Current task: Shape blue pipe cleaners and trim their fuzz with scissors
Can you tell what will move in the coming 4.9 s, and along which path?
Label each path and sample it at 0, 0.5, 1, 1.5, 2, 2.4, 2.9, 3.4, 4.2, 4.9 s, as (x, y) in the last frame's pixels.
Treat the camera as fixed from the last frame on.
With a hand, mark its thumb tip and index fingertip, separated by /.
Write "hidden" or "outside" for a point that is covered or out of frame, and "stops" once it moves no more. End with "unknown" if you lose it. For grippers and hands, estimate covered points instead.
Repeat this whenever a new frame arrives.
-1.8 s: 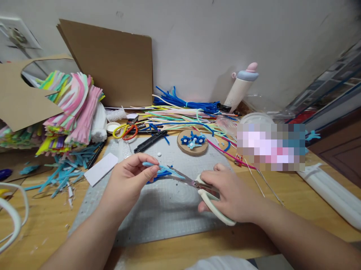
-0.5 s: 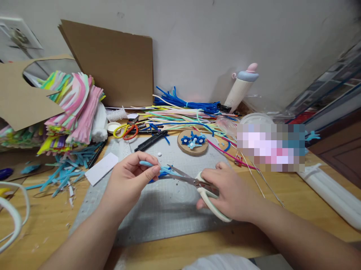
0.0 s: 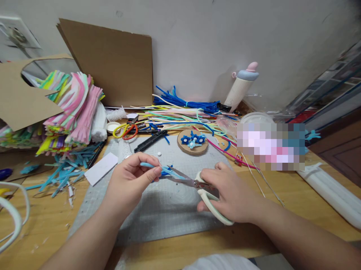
light blue pipe cleaner: (160, 169) (161, 169) (158, 167) (156, 165) (165, 169) (168, 172) (172, 175) (171, 172) (172, 173) (174, 175)
left hand: (162, 168)/(157, 166) (162, 168)/(157, 168) (158, 167)/(154, 164) (155, 165)/(151, 162) (162, 168)/(159, 165) (166, 171)/(161, 169) (170, 173)/(165, 171) (169, 172)/(161, 168) (171, 173)/(162, 170) (173, 173)/(164, 171)
right hand: (195, 204)/(208, 192) (195, 206)/(211, 196) (195, 205)/(211, 199) (196, 201)/(212, 200) (196, 200)/(209, 191) (195, 201)/(209, 193) (193, 204)/(209, 195) (194, 204)/(210, 195) (192, 204)/(209, 199) (193, 200)/(207, 194)

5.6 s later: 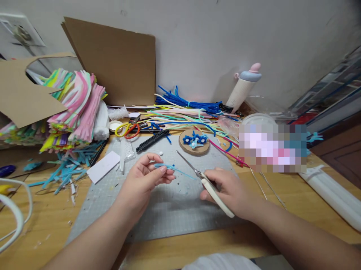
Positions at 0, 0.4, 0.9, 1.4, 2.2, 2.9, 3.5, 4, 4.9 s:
white-handled scissors: (202, 177) (204, 171) (208, 167) (205, 170) (201, 172) (199, 176) (206, 170) (202, 174) (199, 178)
light blue pipe cleaner: (174, 170) (172, 165) (185, 181) (184, 185) (183, 188) (185, 191) (178, 184) (178, 184) (163, 167)
left hand: (170, 167)/(163, 162) (171, 168)/(170, 162) (180, 181)/(182, 179) (183, 183)/(181, 182) (182, 186)/(181, 189) (186, 193)/(186, 197) (178, 184)/(176, 186) (182, 183)/(177, 183) (165, 167)/(164, 167)
right hand: (196, 192)/(212, 193) (199, 186)/(209, 188) (202, 182)/(199, 182) (203, 193)/(199, 190) (200, 199)/(199, 192) (194, 202)/(197, 194) (194, 189)/(197, 185) (194, 198)/(196, 190) (194, 195)/(206, 184)

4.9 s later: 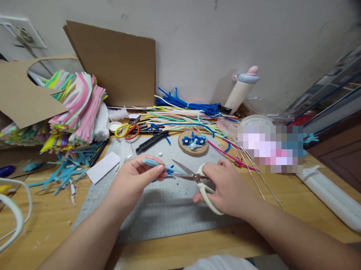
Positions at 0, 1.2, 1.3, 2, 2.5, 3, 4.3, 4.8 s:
left hand: (165, 167)/(164, 167) (171, 170)/(168, 170) (171, 170)/(168, 169) (169, 167)/(166, 167) (166, 165)/(162, 164) (160, 160)/(155, 157) (169, 167)/(163, 165) (167, 167)/(162, 165)
right hand: (194, 195)/(205, 184) (193, 198)/(204, 186) (193, 196)/(204, 185) (193, 195)/(206, 189) (193, 196)/(205, 190) (193, 196)/(207, 191) stops

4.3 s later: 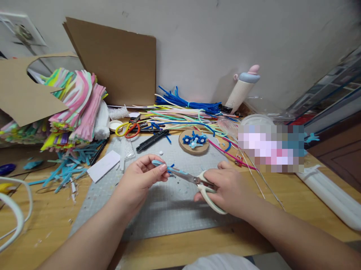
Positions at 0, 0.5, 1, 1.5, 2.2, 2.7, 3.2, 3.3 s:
white-handled scissors: (199, 181) (199, 181) (198, 180) (198, 180) (197, 182) (201, 169) (206, 161) (208, 156)
light blue pipe cleaner: (169, 168) (169, 168) (170, 169) (170, 170) (169, 171) (170, 172) (176, 177) (172, 181)
left hand: (170, 165)/(163, 164) (168, 166)/(162, 164) (169, 166)/(163, 165) (169, 166)/(164, 165) (167, 166)/(163, 168) (167, 165)/(163, 165) (174, 179)/(173, 179) (170, 182)/(171, 183)
right hand: (195, 192)/(208, 189) (195, 193)/(209, 190) (197, 188)/(208, 187) (194, 193)/(210, 190) (197, 186)/(204, 188) (195, 183)/(203, 187) (198, 175)/(200, 177) (200, 170)/(202, 172)

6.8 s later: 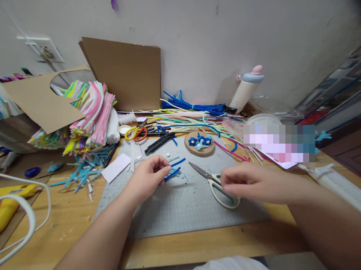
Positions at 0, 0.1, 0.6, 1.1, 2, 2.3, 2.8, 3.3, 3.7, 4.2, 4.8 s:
white-handled scissors: (213, 181) (213, 180) (220, 171) (205, 165) (205, 165) (206, 167) (207, 178) stops
dark blue pipe cleaner: (174, 164) (175, 163) (176, 160) (184, 172) (186, 173) (185, 173) (171, 163) stops
left hand: (173, 167)/(170, 169) (173, 166)/(171, 166) (171, 161)/(167, 157) (182, 169)/(179, 166) (191, 174)/(187, 176) (188, 171)/(185, 175) (172, 162)/(170, 162) (174, 164)/(172, 164) (175, 165)/(173, 165) (175, 165)/(173, 164) (173, 161)/(171, 161)

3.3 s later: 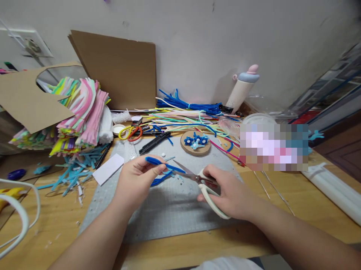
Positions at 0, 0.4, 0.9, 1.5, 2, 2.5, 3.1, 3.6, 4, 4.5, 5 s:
left hand: (167, 166)/(165, 165) (169, 167)/(167, 167) (169, 166)/(167, 166) (166, 162)/(164, 162) (168, 164)/(166, 164) (167, 165)/(164, 164) (170, 168)/(168, 167) (166, 164)/(163, 163) (164, 163)/(160, 161) (160, 160)/(158, 158) (171, 168)/(168, 167)

